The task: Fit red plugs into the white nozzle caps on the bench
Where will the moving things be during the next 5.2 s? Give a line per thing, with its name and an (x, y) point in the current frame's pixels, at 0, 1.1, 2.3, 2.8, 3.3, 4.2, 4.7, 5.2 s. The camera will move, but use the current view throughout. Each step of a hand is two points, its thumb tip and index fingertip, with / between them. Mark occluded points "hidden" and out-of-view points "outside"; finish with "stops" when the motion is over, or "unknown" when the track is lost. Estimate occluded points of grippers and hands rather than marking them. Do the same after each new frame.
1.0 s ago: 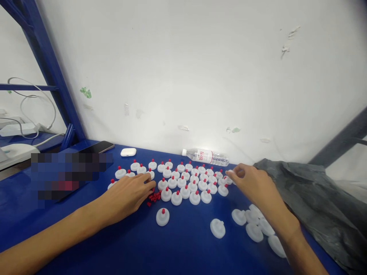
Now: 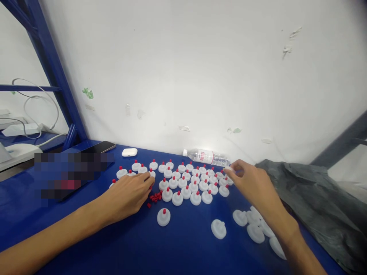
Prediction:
white nozzle cap: (231, 173) (173, 197) (208, 173) (240, 192) (234, 191) stops
white nozzle cap: (256, 210) (256, 210) (256, 210) (256, 210) (256, 209) (191, 188) (180, 198) (174, 199)
small red plug: hidden (165, 194) (201, 172) (238, 183) hidden hidden (236, 185) (236, 185)
left hand: (146, 188)/(148, 191) (165, 196)/(167, 194) (154, 197)/(146, 206) (148, 202)/(144, 210) (143, 203)/(143, 210) (157, 190)/(165, 192) (163, 195)/(171, 195) (159, 195)/(164, 205)
right hand: (227, 168)/(230, 173) (170, 206)/(172, 191) (207, 174)/(202, 172) (235, 187)/(238, 189) (248, 203)/(256, 205) (191, 190)/(185, 183) (177, 204)/(175, 199) (173, 208)/(169, 210)

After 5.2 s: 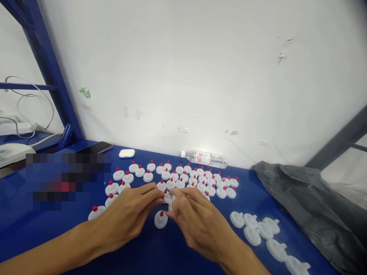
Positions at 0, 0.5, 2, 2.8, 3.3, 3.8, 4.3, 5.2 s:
white nozzle cap: (173, 202) (169, 200) hidden (240, 192) stops
white nozzle cap: (237, 219) (237, 219) (237, 219) (191, 191) (175, 202) (174, 201) (170, 200) (249, 177)
small red plug: (163, 199) (163, 197) hidden (243, 187) stops
small red plug: hidden hidden hidden (159, 187) (166, 198) (164, 198) (205, 185) (249, 171)
left hand: (157, 198)/(162, 207) (158, 194)/(161, 205) (147, 195)/(145, 201) (157, 186)/(161, 187) (165, 199)/(172, 199) (159, 200)/(165, 205) (156, 199)/(163, 214) (154, 197)/(156, 194)
right hand: (171, 211)/(166, 213) (172, 205)/(162, 203) (242, 228)/(234, 212) (188, 198)/(186, 186) (170, 212)/(170, 196) (172, 210)/(168, 191) (165, 214)/(161, 194) (245, 174)/(249, 176)

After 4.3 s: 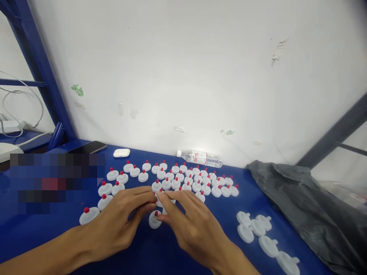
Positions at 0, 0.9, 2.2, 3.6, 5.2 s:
white nozzle cap: (165, 200) (244, 176) (236, 185) stops
white nozzle cap: (243, 218) (243, 218) (236, 212) hidden (169, 203)
small red plug: (202, 184) (244, 170) (239, 180) stops
small red plug: hidden hidden hidden (154, 193) (158, 202)
left hand: (151, 200)/(158, 214) (150, 197)/(151, 194) (147, 198)/(147, 202) (151, 191)/(154, 194) (160, 206)/(162, 204)
right hand: (160, 214)/(156, 194) (240, 172)/(244, 175) (238, 214)/(236, 208) unknown

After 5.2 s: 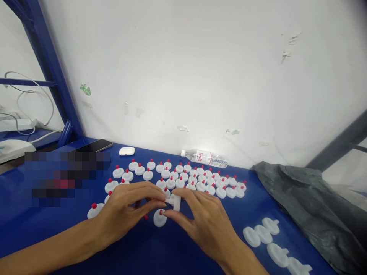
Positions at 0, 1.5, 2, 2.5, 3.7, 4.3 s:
white nozzle cap: (175, 202) (172, 202) (258, 169) (253, 196) (250, 194) (250, 194)
small red plug: (164, 201) (161, 204) (251, 163) (254, 187) stops
left hand: (164, 204)/(167, 203) (160, 205)/(162, 213) (147, 215)/(142, 224) (142, 214)/(140, 224) (156, 197)/(167, 198) (155, 195)/(165, 195)
right hand: (167, 214)/(173, 195) (169, 209)/(165, 201) (249, 164)/(249, 166) (247, 181)/(254, 188) (192, 244)/(191, 224) outside/(143, 235)

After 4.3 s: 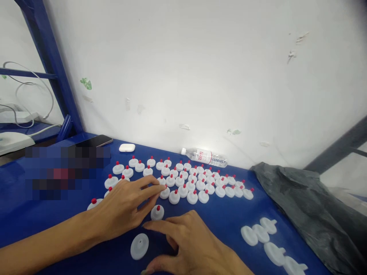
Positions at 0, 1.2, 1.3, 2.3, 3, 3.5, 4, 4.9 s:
white nozzle cap: (139, 246) (174, 212) (174, 212) (173, 216) (213, 182) (261, 177) (260, 183) (249, 188)
white nozzle cap: (268, 225) (268, 225) (268, 225) (268, 225) (268, 225) (268, 225) (268, 225) (264, 217)
small red plug: (165, 186) hidden hidden (163, 208) (205, 178) (263, 171) (260, 176) (253, 184)
left hand: (155, 192)/(166, 192) (150, 207)/(174, 210) (149, 208)/(174, 211) (148, 203)/(165, 213) (151, 184)/(153, 189) (151, 193)/(156, 191) (151, 193)/(155, 194) (149, 192)/(150, 198)
right hand: outside/(142, 231) (173, 216)/(177, 210) (173, 216)/(176, 211) (165, 222)/(168, 208) (209, 180)/(205, 178) (257, 173)/(258, 174) (253, 178)/(256, 183) (265, 206)/(261, 210)

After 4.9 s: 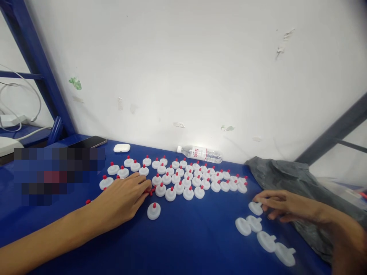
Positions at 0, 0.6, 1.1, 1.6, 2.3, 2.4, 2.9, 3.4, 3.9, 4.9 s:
white nozzle cap: (256, 208) (254, 204) (245, 189) (180, 208) (173, 206) (173, 207) (170, 213) (175, 203) (216, 189) (210, 198)
small red plug: hidden hidden (153, 186) (161, 193) (163, 205) (163, 205) (161, 211) (166, 203) (211, 184) (214, 192)
left hand: (145, 191)/(146, 197) (145, 189)/(146, 196) (147, 188)/(152, 191) (157, 195)/(167, 195) (160, 208)/(169, 205) (160, 206)/(167, 206) (152, 207)/(161, 219) (151, 189)/(160, 191) (146, 179)/(140, 196) (143, 179)/(132, 195)
right hand: (258, 198)/(254, 202) (252, 202)/(252, 203) (244, 188)/(247, 191) (174, 210)/(175, 209) (161, 219)/(170, 199) (160, 220)/(172, 203) (164, 222)/(168, 218) (171, 206)/(167, 199) (211, 184)/(213, 188) (239, 217)/(233, 210)

